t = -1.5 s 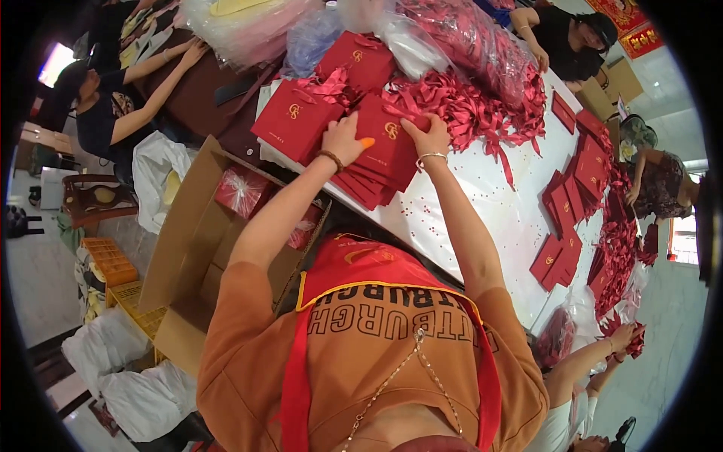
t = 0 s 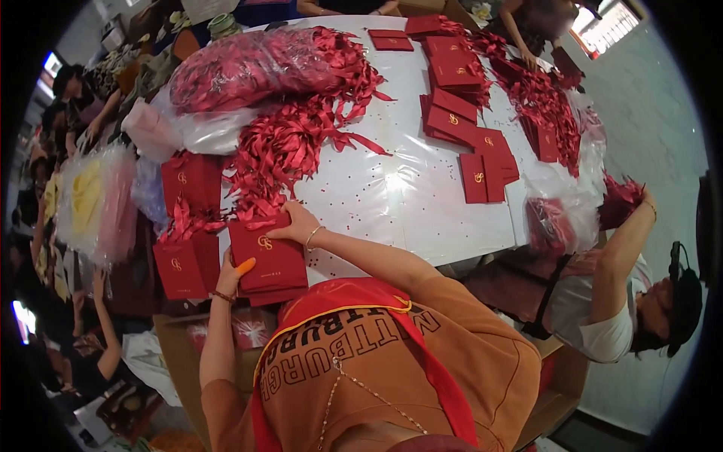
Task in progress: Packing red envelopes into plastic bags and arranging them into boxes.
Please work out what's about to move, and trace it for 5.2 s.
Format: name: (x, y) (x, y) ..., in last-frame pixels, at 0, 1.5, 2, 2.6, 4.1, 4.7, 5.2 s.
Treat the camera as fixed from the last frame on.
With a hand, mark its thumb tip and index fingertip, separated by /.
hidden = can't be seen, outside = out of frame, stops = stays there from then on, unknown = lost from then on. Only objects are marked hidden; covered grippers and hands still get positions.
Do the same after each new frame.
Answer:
stack of red gift bags with ribbon handles: (268, 258) (273, 233) (274, 236) (288, 236) (294, 245) (285, 245) (286, 244)
left hand: (253, 259)/(238, 242) (254, 235)/(245, 192) (269, 270)/(224, 217) (274, 251)/(257, 218) (247, 241)/(258, 221) (244, 234)/(251, 222) (253, 236)/(256, 222)
right hand: (270, 238)/(283, 215) (295, 237)/(276, 191) (297, 241)/(279, 194) (289, 211)/(289, 198) (329, 253)/(311, 194) (312, 254)/(300, 190) (314, 254)/(299, 189)

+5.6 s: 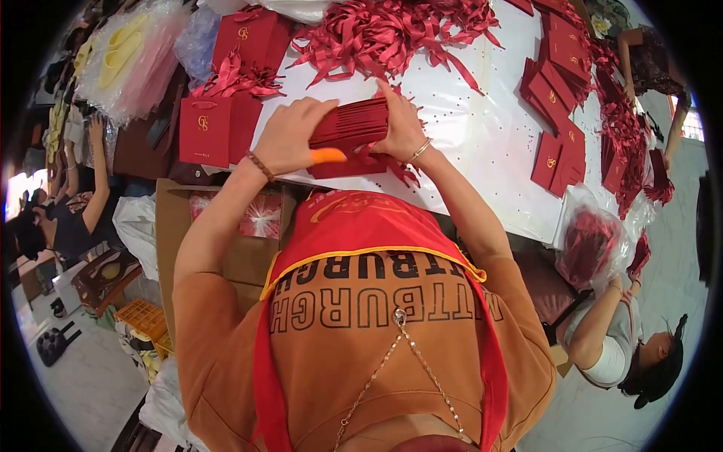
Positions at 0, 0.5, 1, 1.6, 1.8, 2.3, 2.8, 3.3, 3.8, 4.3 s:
stack of red gift bags with ribbon handles: (351, 133) (353, 127) (368, 127) (354, 133) (357, 129) (351, 129) (339, 120) (348, 146) (354, 150) (353, 162)
left hand: (334, 137)/(332, 100) (338, 135)/(339, 103) (341, 138)/(345, 109) unknown
right hand: (366, 146)/(378, 87) (357, 139)/(365, 102) (371, 154)/(387, 83) (371, 152)/(377, 122) (377, 142)/(384, 132) (378, 131)/(376, 119) (380, 111)/(377, 99) (397, 113)/(381, 121) (393, 164)/(397, 109) (409, 87)/(411, 79)

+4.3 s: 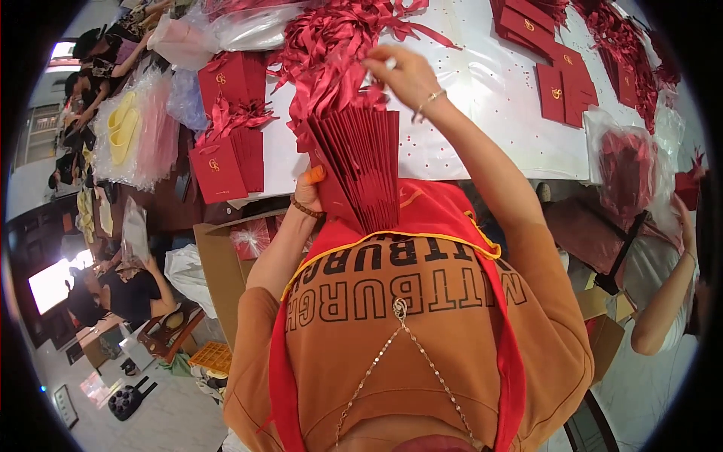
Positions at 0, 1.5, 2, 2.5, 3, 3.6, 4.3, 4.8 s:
stack of red gift bags with ribbon handles: (354, 156) (356, 157) (353, 166) (359, 158) (336, 133) (356, 124) (328, 151) (329, 152)
left hand: (320, 168)/(338, 142) (323, 161)/(340, 130) (329, 162)/(348, 132) (310, 163)/(325, 139) (322, 149)/(312, 116) (340, 151)/(318, 118) (316, 156)/(306, 129) (321, 160)/(299, 136)
right hand: (372, 68)/(373, 60) (388, 43)/(389, 14) (377, 152)/(344, 107) (407, 31)/(405, 15) (379, 123)/(366, 103) (376, 152)/(361, 128) (332, 151)/(323, 141) (328, 110)/(326, 104)

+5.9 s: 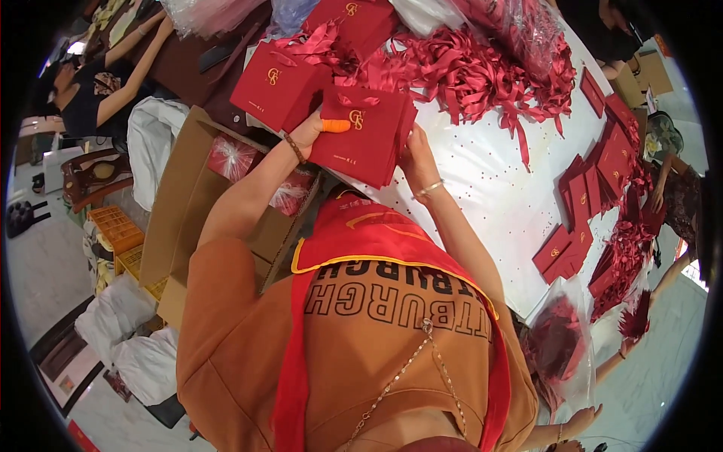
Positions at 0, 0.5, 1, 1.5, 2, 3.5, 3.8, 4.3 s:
stack of red gift bags with ribbon handles: (361, 132) (356, 123) (342, 119) (339, 124) (339, 128) (343, 123) stops
left hand: (346, 124)/(355, 107) (351, 116)/(354, 95) (357, 117)/(357, 91) (366, 120)/(363, 96) (359, 118)/(361, 99) (279, 81)/(263, 77) (278, 86)/(258, 85) (289, 75)/(301, 51)
right hand: (409, 125)/(401, 123) (376, 121)/(381, 112) (363, 117)/(375, 113) (372, 131)/(396, 112) (351, 124)/(361, 95) (306, 68)/(314, 57) (308, 72)/(316, 59) (338, 152)/(323, 119)

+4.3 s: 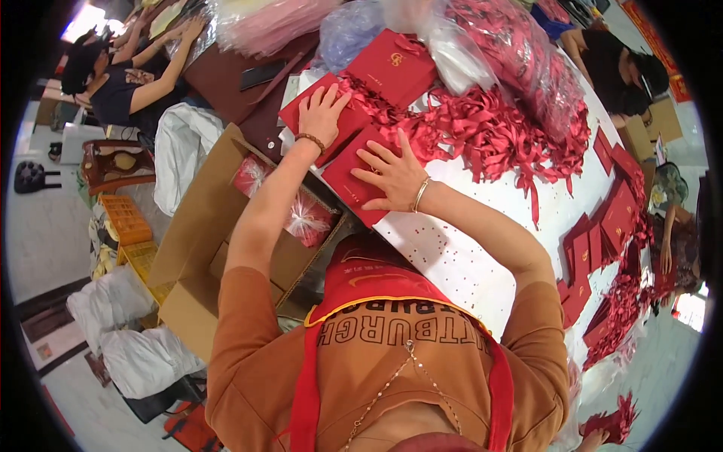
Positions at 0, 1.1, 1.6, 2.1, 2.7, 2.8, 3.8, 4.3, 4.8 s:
stack of flat red bags without ribbons: (582, 249) (582, 249) (582, 249) (582, 249) (582, 249) (582, 249) (573, 240) (552, 267) (544, 252)
left hand: (329, 114)/(344, 92) (393, 148)/(402, 140) (403, 133)/(409, 125) (532, 254)/(537, 244) (566, 228)/(561, 222) (566, 229)/(560, 223) (563, 230)/(557, 220) (536, 253)/(553, 243) (539, 191)/(545, 200)
right hand: (368, 198)/(358, 164) (386, 191)/(378, 159) (481, 248)/(483, 240) (505, 285)/(504, 276) (562, 265)/(572, 269) (567, 264)/(575, 270) (569, 255)/(577, 258) (535, 277)/(566, 253) (527, 269)/(552, 250)

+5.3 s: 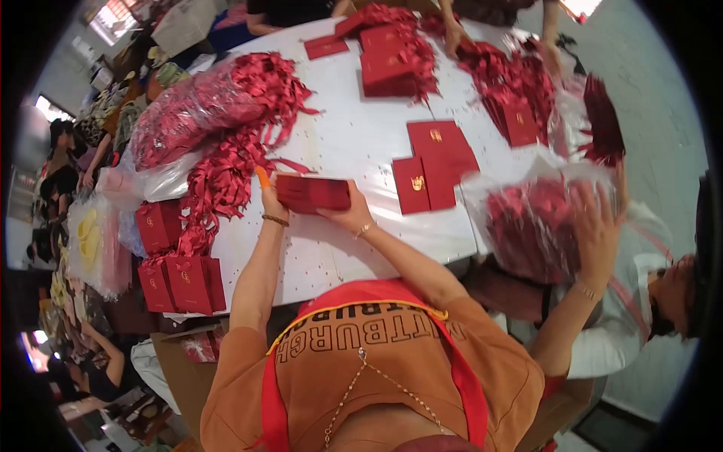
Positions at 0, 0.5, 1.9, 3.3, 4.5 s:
stack of flat red bags without ribbons: (313, 193) (315, 190) (330, 232) (322, 241) (318, 245)
left hand: (255, 171)/(286, 169) (306, 196)/(289, 165) (316, 205)/(304, 171) (316, 222)/(314, 212) (314, 226)/(311, 217)
right hand: (319, 209)/(333, 183) (321, 193)/(330, 170) (339, 225)/(338, 207) (318, 233)/(326, 213) (317, 236)/(320, 208)

